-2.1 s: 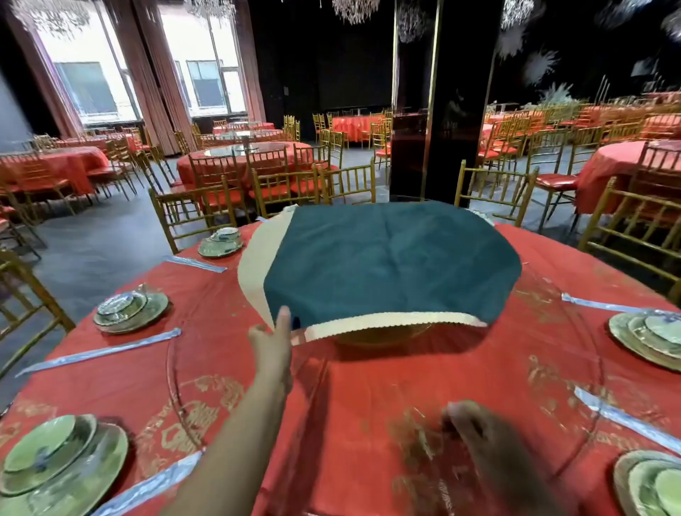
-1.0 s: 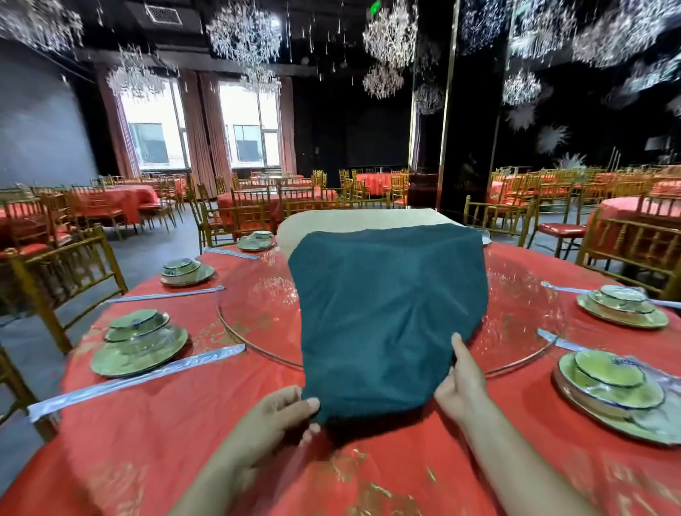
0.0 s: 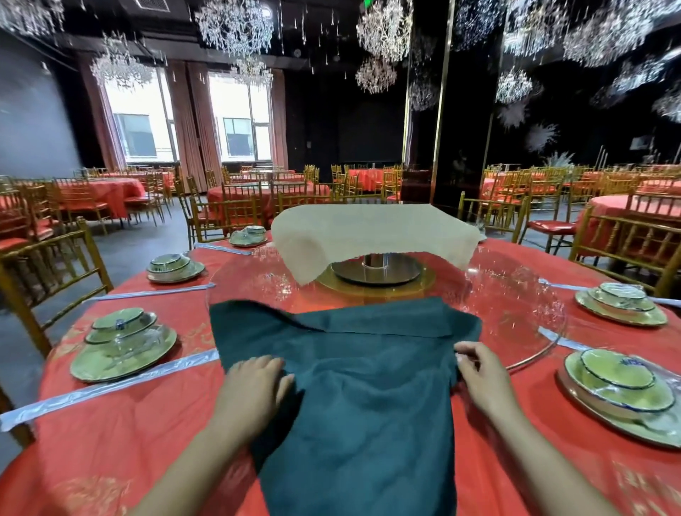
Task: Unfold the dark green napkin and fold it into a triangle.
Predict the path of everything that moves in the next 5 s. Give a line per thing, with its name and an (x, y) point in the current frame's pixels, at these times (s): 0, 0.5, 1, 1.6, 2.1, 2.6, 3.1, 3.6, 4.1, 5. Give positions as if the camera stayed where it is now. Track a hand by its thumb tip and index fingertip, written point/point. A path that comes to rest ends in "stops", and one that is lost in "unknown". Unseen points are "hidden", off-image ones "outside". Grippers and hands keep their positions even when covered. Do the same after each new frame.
dark green napkin: (360, 399) (353, 392) (365, 391) (348, 396) (370, 399) (386, 406) (368, 412) (378, 415) (385, 432) (376, 421)
left hand: (297, 377)/(282, 383) (338, 387)/(326, 351) (331, 385)/(322, 353) (320, 403)/(313, 360) (341, 412)/(334, 359) (352, 411)/(346, 368) (331, 428)/(332, 388) (302, 456)/(322, 464) (331, 397)/(306, 405) (295, 315)/(291, 305)
right hand: (460, 360)/(453, 348) (434, 336)/(426, 327) (447, 304)/(450, 273) (437, 358)/(444, 368) (483, 334)/(498, 302) (484, 358)/(497, 350) (394, 462)/(377, 432) (373, 483)/(380, 502) (432, 387)/(426, 400) (418, 424)/(434, 416)

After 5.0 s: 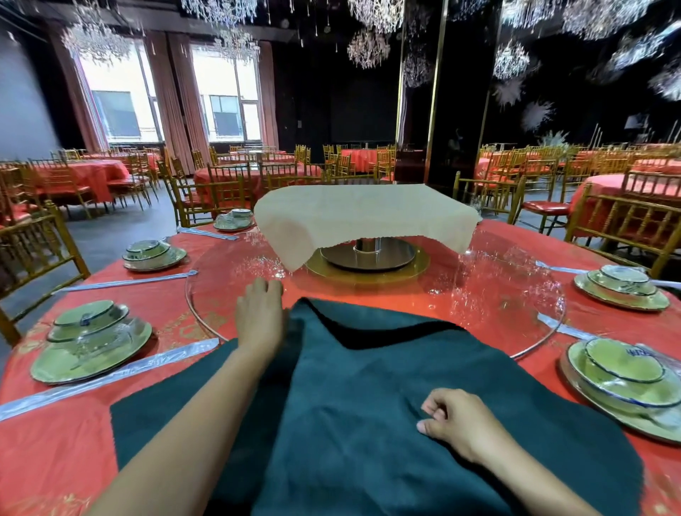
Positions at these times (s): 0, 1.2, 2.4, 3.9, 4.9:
dark green napkin: (367, 420) (359, 392) (355, 442) (359, 410) (355, 406)
left hand: (280, 307)/(275, 296) (307, 364)/(295, 344) (202, 451)/(177, 461) (264, 340)/(261, 336) (272, 434)/(267, 439)
right hand: (413, 423)/(430, 416) (401, 323)/(402, 308) (513, 458)/(554, 469) (456, 354)/(460, 359) (453, 352)/(461, 364)

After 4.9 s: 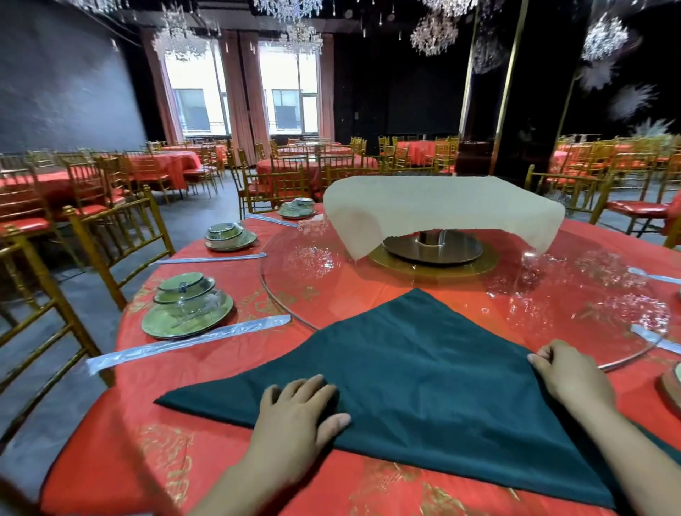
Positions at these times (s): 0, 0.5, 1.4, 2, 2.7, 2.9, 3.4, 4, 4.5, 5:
dark green napkin: (420, 394) (411, 389) (425, 390) (425, 390) (425, 390) (425, 390) (428, 396) (425, 397) (422, 397) (431, 402)
left hand: (350, 404)/(339, 409) (335, 424)/(319, 380) (239, 398)/(228, 365) (364, 398)/(355, 366) (364, 397)/(356, 366) (363, 398)/(354, 366) (363, 395)/(357, 363) (411, 421)/(390, 379) outside/(550, 487) outside/(552, 498)
right hand: (532, 354)/(542, 366) (518, 374)/(537, 362) (351, 429)/(349, 371) (374, 426)/(377, 371) (619, 483)/(620, 415) (628, 473)/(669, 431) outside outside outside (671, 485)/outside

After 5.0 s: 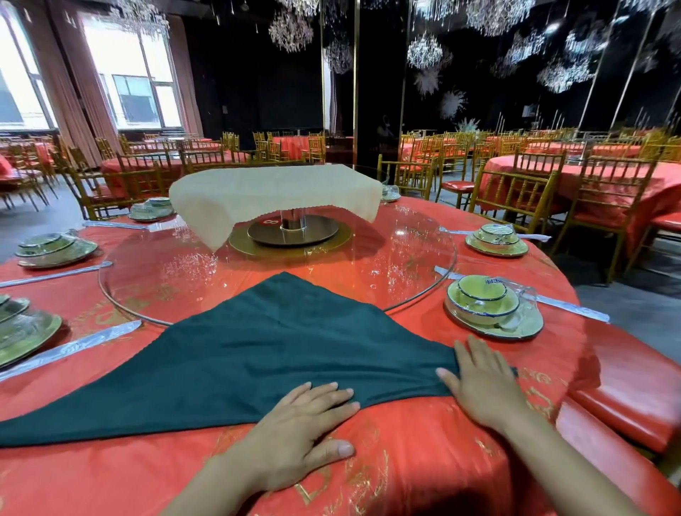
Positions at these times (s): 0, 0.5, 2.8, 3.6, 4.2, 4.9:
dark green napkin: (275, 356) (275, 356) (275, 356) (277, 356) (267, 361) (260, 359)
left hand: (354, 447)/(366, 396) (356, 451)/(368, 397) (42, 434)/(13, 409) (15, 421)/(5, 417) outside outside
right hand: (439, 362)/(455, 331) (380, 405)/(395, 392) (334, 392)/(339, 349) (396, 332)/(406, 324) (382, 326)/(398, 323) (378, 324)/(392, 328)

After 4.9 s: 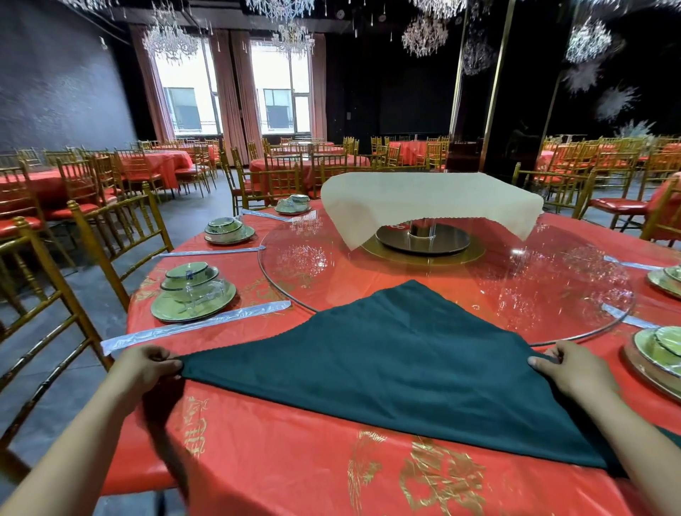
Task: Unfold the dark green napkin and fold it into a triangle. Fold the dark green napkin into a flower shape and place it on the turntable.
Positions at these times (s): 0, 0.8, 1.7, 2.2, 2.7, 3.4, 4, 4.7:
dark green napkin: (410, 367) (431, 355) (423, 342) (424, 335) (421, 329) (449, 324) (415, 385) (363, 406)
left hand: (175, 370)/(173, 371) (275, 257)/(284, 252) (404, 282)/(401, 278) (408, 274)/(407, 269) (407, 254)/(405, 248) (395, 262)/(391, 246) (323, 365)/(332, 353) (334, 412)/(320, 402)
right hand: (529, 359)/(549, 368) (398, 383)/(392, 388) (425, 288)/(433, 295) (417, 280)/(424, 278) (413, 260)/(419, 259) (425, 204)/(432, 207) (366, 266)/(386, 265) (313, 318)/(324, 323)

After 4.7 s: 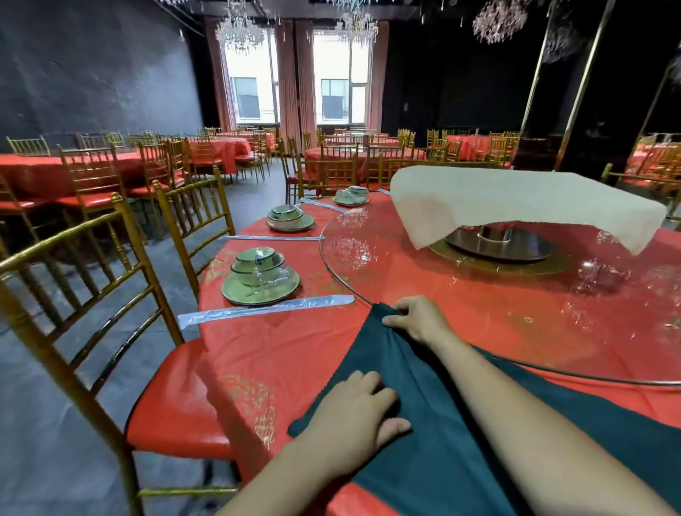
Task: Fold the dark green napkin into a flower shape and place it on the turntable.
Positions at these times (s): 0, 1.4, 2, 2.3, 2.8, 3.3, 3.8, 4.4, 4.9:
dark green napkin: (442, 426) (516, 443) stops
left hand: (409, 426)/(391, 411) (398, 340)/(384, 329) (408, 368)/(399, 336) (404, 365)/(399, 337) (408, 366)/(399, 336) (405, 366)/(398, 335) (453, 486)/(415, 386) (432, 397)/(424, 365) (405, 347)/(383, 318)
right hand: (381, 319)/(392, 325) (404, 428)/(406, 429) (423, 475)/(403, 375) (417, 433)/(404, 360) (439, 496)/(437, 429) (437, 502)/(416, 406) (414, 474)/(415, 408) (424, 481)/(412, 406) (417, 455)/(416, 471)

